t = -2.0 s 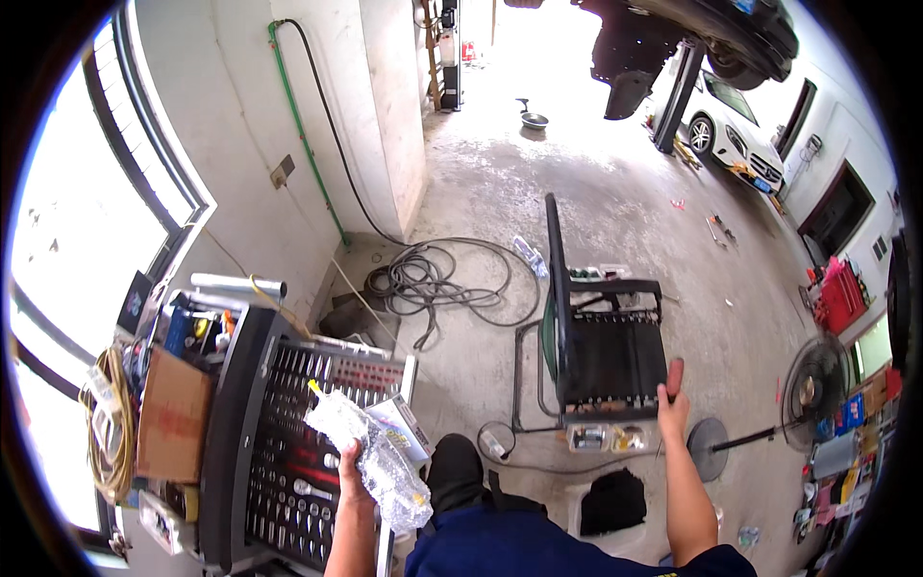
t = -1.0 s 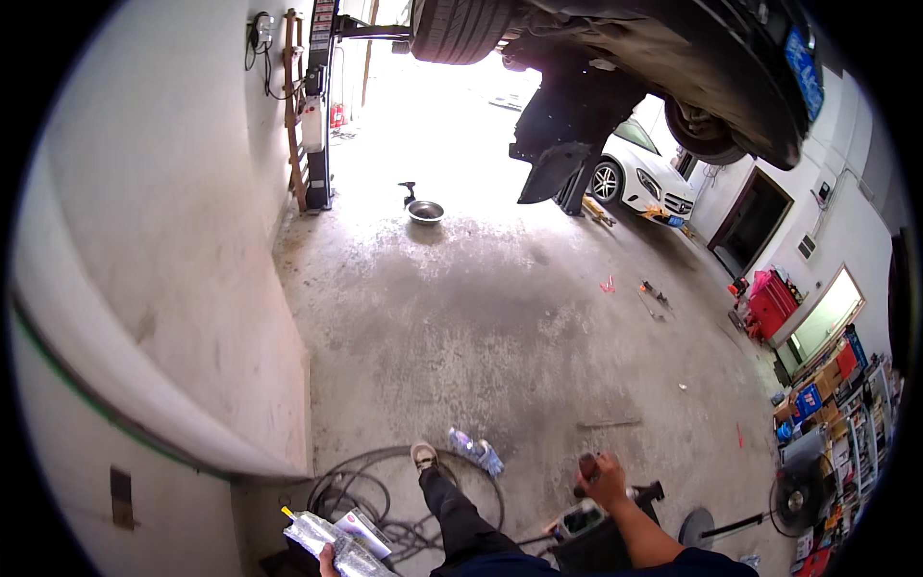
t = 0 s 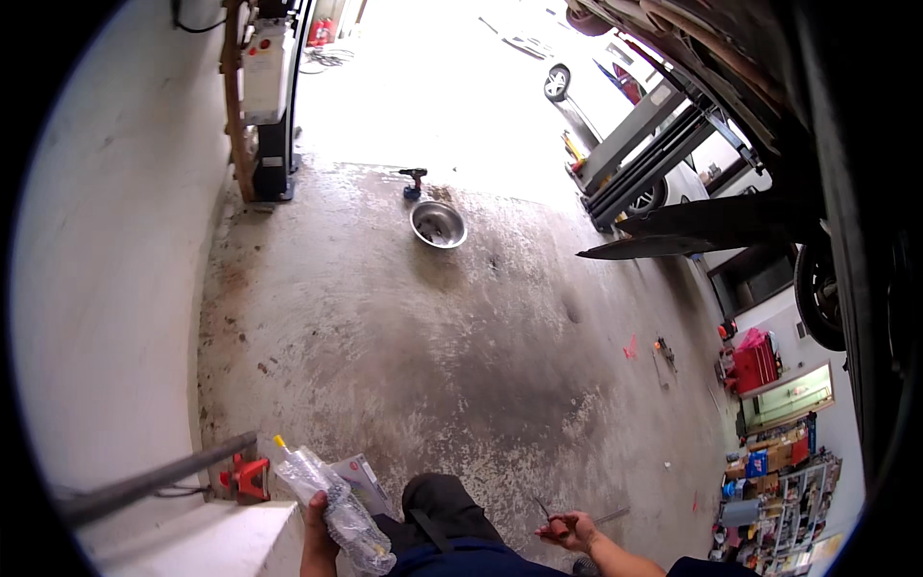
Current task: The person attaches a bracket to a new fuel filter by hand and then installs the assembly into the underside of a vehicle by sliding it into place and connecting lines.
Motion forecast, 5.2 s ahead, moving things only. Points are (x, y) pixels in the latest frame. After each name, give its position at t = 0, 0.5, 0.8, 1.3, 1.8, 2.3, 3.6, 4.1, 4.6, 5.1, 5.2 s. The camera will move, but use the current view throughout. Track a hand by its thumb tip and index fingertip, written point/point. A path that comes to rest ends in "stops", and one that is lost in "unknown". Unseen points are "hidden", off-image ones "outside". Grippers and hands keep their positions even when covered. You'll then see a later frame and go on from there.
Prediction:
shiny new fuel filter: (325, 490) (325, 266) (406, 194) (482, 158) (510, 162) (461, 143) (481, 154) (477, 213) (525, 290) (601, 410) (614, 421)
bubble wrap sleeve: (350, 525) (341, 291) (411, 207) (471, 155) (503, 153) (453, 141) (461, 142) (463, 193) (522, 283) (599, 403) (612, 415)
small grey printed box: (363, 485) (362, 269) (434, 205) (498, 164) (522, 170) hidden hidden (456, 213) (497, 294) (572, 419) (590, 439)
long red-handled screwdriver: (551, 519) (517, 365) (480, 232) (502, 175) (528, 182) hidden hidden (345, 310) (495, 328) (561, 442) (582, 460)
small yellow cap: (278, 440) (303, 225) (403, 177) (491, 155) (518, 165) (472, 144) (498, 171) (496, 236) (539, 317) (608, 434) (622, 439)
left hand: (317, 496)/(339, 485) (322, 256)/(342, 274) (414, 189)/(419, 211) (485, 151)/(483, 167) (515, 155)/(506, 168) (463, 139)/(455, 151) (477, 151)/(469, 162) (488, 205)/(476, 219) (524, 277)/(512, 289) (604, 399)/(592, 410) (616, 414)/(606, 423)
right hand: (561, 519)/(551, 522) (514, 381)/(512, 384) (476, 240)/(474, 247) (496, 173)/(491, 181) (526, 176)/(521, 182) (515, 214)/(513, 216) (311, 184)/(307, 183) (350, 291)/(347, 293) (486, 303)/(481, 310) (559, 408)/(544, 411) (579, 432)/(565, 434)

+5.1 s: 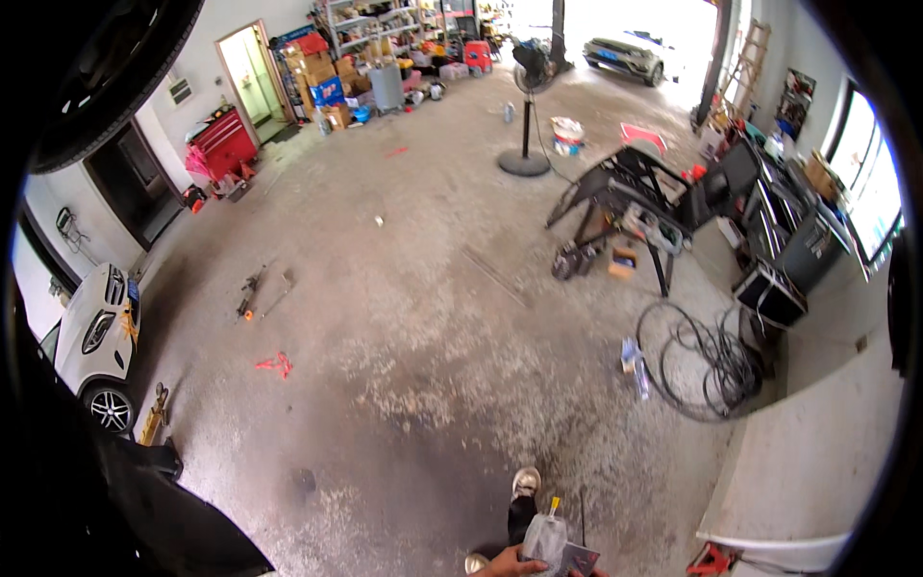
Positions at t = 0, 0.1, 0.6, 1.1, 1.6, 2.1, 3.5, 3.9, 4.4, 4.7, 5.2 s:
shiny new fuel filter: (544, 545) (525, 503) (457, 334) (362, 206) (332, 195) (341, 172) (382, 121) (376, 92) (372, 77) (350, 87) (351, 65)
bubble wrap sleeve: (541, 558) (525, 517) (467, 354) (367, 219) (349, 195) (356, 175) (376, 125) (366, 98) (367, 79) (356, 87) (356, 67)
small grey printed box: (578, 561) (578, 518) (522, 285) (485, 210) (465, 172) (365, 175) (371, 125) (369, 95) (366, 79) (368, 84) (367, 64)
long red-handled screwdriver: (583, 525) (583, 485) (526, 257) (465, 218) (419, 191) (385, 172) (370, 98) (380, 66) (370, 54) (370, 56) hidden
small yellow cap: (555, 502) (529, 460) (444, 298) (357, 180) (304, 188) (311, 162) hidden hidden hidden (343, 82) (344, 60)
left hand: (543, 566)/(549, 550) (532, 523)/(534, 510) (478, 364)/(477, 356) (377, 212)/(366, 219) (359, 183)/(349, 199) (367, 164)/(353, 179) (380, 122)/(376, 126) (365, 95)/(371, 98) (368, 78)/(368, 80) (358, 85)/(359, 90) (357, 65)/(360, 69)
right hand: (567, 573)/(569, 569) (575, 533)/(577, 534) (529, 285)/(533, 290) (546, 266)/(558, 265) (458, 170)/(467, 174) (366, 166)/(373, 174) (380, 102)/(373, 102) (383, 71)/(377, 70) (373, 56)/(370, 56) (369, 56)/(368, 56) (366, 54)/(366, 55)

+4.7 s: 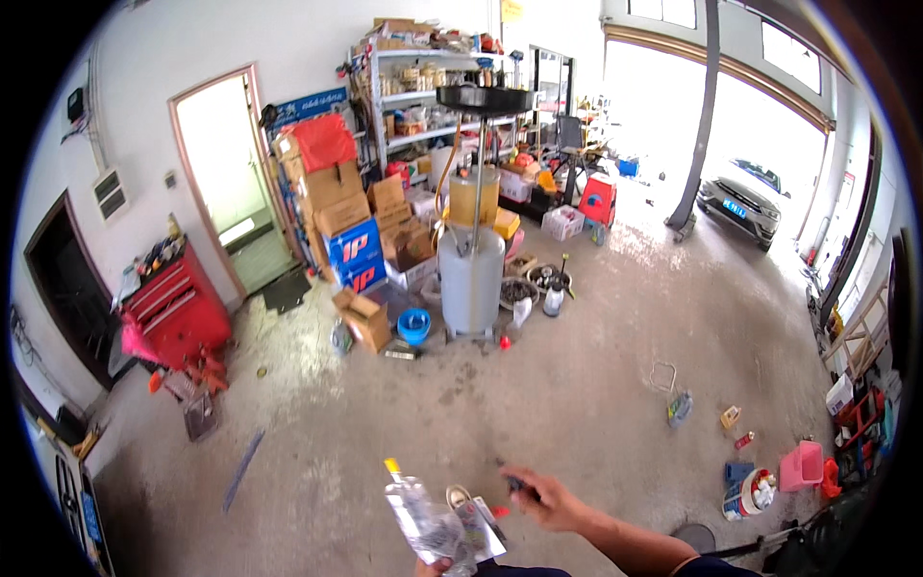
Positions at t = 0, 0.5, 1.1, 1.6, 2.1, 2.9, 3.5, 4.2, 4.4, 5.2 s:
shiny new fuel filter: (418, 516) (420, 287) hidden hidden hidden hidden (392, 410) (404, 450) (406, 448) (425, 442)
bubble wrap sleeve: (440, 541) (437, 298) hidden hidden hidden hidden (408, 392) (411, 453) (411, 451) (438, 439)
small grey printed box: (480, 531) (467, 306) hidden hidden hidden hidden hidden (430, 459) (420, 456) (418, 455)
long red-handled screwdriver: (516, 485) hidden hidden hidden hidden hidden (445, 432) (427, 484) stops
dull used fuel filter: hidden hidden (498, 96) (500, 115) (491, 92) (495, 45) (445, 60) (407, 416) (419, 427) (432, 428)
black bracket half: hidden hidden (492, 93) (490, 88) (487, 84) (493, 44) (446, 43) (403, 416) (417, 425) (429, 427)
black curved bracket half with screw: hidden hidden hidden hidden hidden (498, 45) (445, 240) (406, 412) (426, 422) (442, 430)
small yellow cap: (392, 466) (395, 273) hidden hidden hidden hidden (360, 444) (391, 447) (398, 444) (412, 449)
left hand: (450, 559)/(450, 543) (437, 340)/(443, 346) (395, 258)/(401, 263) (393, 244)/(398, 250) (392, 250)/(397, 257) (382, 290)/(389, 295) (399, 432)/(404, 425) (435, 464)/(432, 474) (434, 463)/(430, 471) (449, 457)/(446, 466)
right hand: (516, 498)/(506, 471) (476, 338)/(474, 330) (515, 89)/(511, 83) (491, 118)/(481, 113) (491, 91)/(488, 85) (499, 50)/(498, 39) (450, 48)/(454, 44) (413, 414)/(406, 410) (427, 428)/(424, 419) (448, 432)/(446, 430)

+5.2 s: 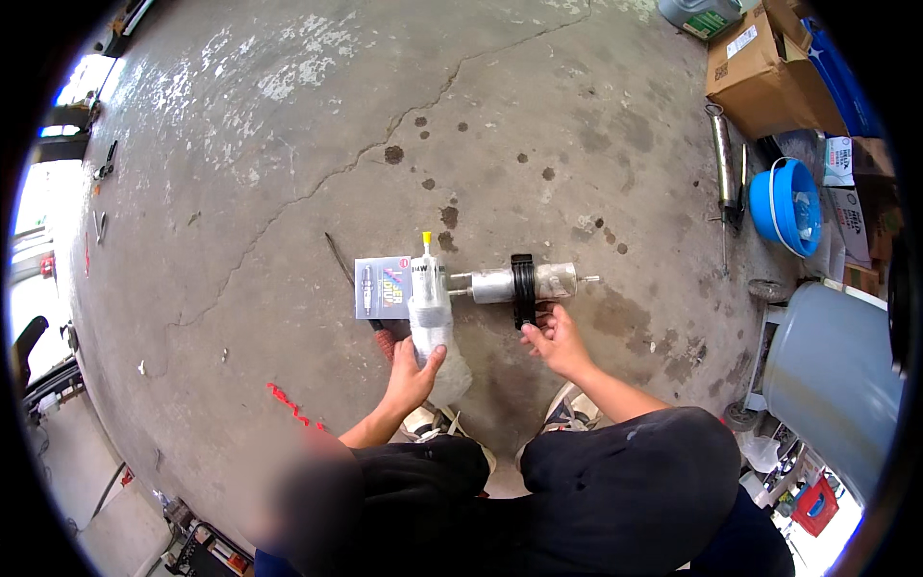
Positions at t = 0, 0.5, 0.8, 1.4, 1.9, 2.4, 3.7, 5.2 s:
long red-handled screwdriver: (363, 306) (326, 330) (482, 312) (625, 341) (606, 324) (604, 305) (539, 292) (539, 292)
dull used fuel filter: (524, 284) (517, 279) (517, 279) (527, 271) (533, 242) (536, 225) (516, 289) (497, 325)
black bracket half: (522, 277) (524, 277) (524, 277) (530, 266) (530, 224) (538, 205) (518, 276) (501, 323)
black curved bracket half with screw: (525, 310) (504, 303) (507, 299) (513, 292) (519, 242) (528, 233) (504, 295) (504, 326)
left hand: (436, 344)/(417, 331) (351, 335)/(348, 338) (488, 334)/(476, 297) (495, 261)/(514, 232) (490, 220)/(517, 198) (549, 253)/(520, 191) (516, 313)/(515, 255) (508, 331)/(504, 305)
right hand: (522, 325)/(532, 309) (527, 347)/(522, 332) (507, 351)/(494, 322) (616, 383)/(627, 365) (626, 372)/(633, 344) (625, 354)/(635, 326) (522, 292)/(536, 250) (517, 338)/(518, 305)

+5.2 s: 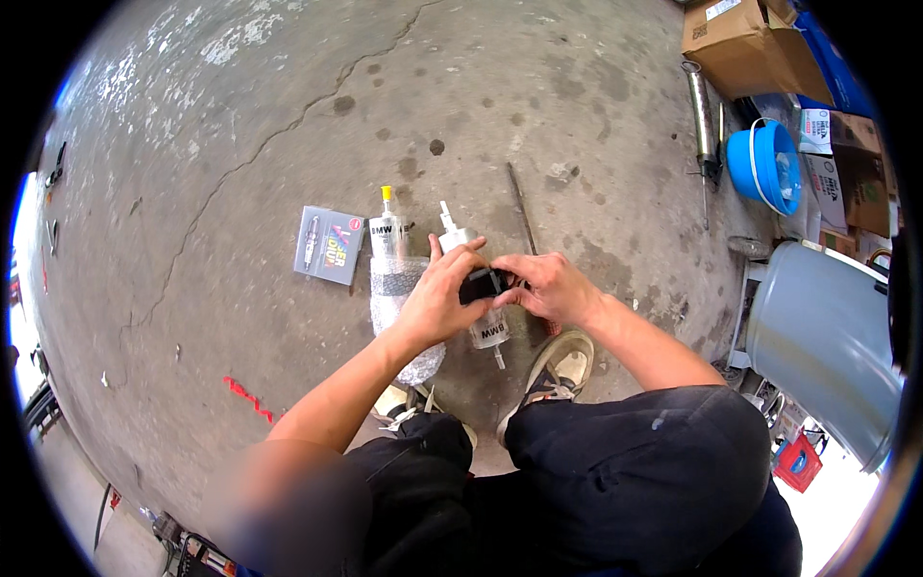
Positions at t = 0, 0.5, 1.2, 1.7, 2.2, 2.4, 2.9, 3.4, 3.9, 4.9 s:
shiny new fuel filter: (389, 263) (389, 263) (389, 263) (389, 263) outside hidden hidden hidden hidden (316, 253)
bubble wrap sleeve: (399, 317) (399, 317) (399, 317) (399, 317) outside hidden hidden hidden hidden (240, 278)
dull used fuel filter: (475, 288) (453, 286) (495, 259) (547, 252) hidden hidden hidden hidden hidden hidden
black bracket half: (477, 286) (431, 297) (457, 285) (331, 188) hidden hidden hidden hidden hidden (236, 238)
black curved bracket half with screw: (498, 281) (488, 273) (503, 251) hidden hidden hidden hidden (309, 171) stops
small yellow cap: (387, 192) (387, 192) (387, 192) (387, 192) (368, 121) hidden hidden hidden hidden (273, 255)
left hand: (486, 295)/(480, 266) (444, 305)/(436, 282) (465, 309)/(458, 301) (371, 247)/(358, 229) (371, 272)/(330, 246) (333, 237)/(277, 211) unknown
right hand: (498, 302)/(496, 264) (506, 288)/(517, 259) (506, 304)/(492, 294) (575, 316)/(549, 286) (871, 345)/(875, 309) unknown

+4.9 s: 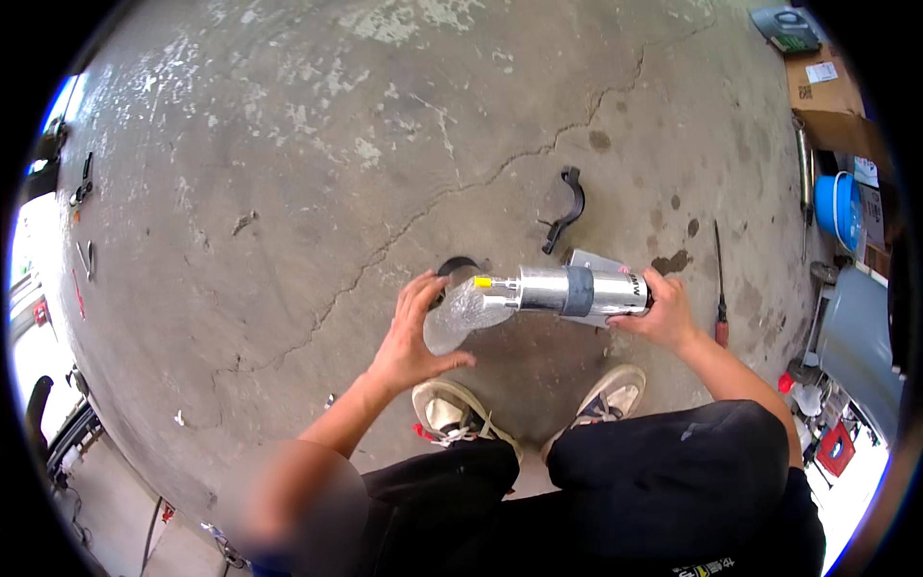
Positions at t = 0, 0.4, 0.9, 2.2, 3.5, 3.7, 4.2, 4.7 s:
shiny new fuel filter: (580, 291) (550, 280) (539, 330) (524, 371) (452, 282) (439, 269) (480, 279) (516, 323)
bubble wrap sleeve: (459, 314) (509, 342) (513, 389) stops
black bracket half: (453, 268) (426, 273) (426, 273) (426, 273) (437, 263) (435, 255) (482, 259) (522, 280)
small yellow cap: (483, 283) (455, 212) (448, 264) (371, 275) (469, 338) (469, 338) (469, 338) hidden
left hand: (469, 356)/(445, 279) (480, 376)/(486, 359) (452, 310)/(458, 266) (374, 294)/(370, 288) (432, 300)/(443, 249) (418, 260)/(374, 252) (472, 281)/(444, 270) (516, 346)/(504, 322)
right hand: (608, 323)/(636, 286) (587, 322)/(587, 306) (592, 335)/(576, 373) (572, 369)/(584, 401) (574, 347)/(569, 331) (569, 328)/(564, 310) (518, 316)/(524, 270) (535, 351)/(545, 285)

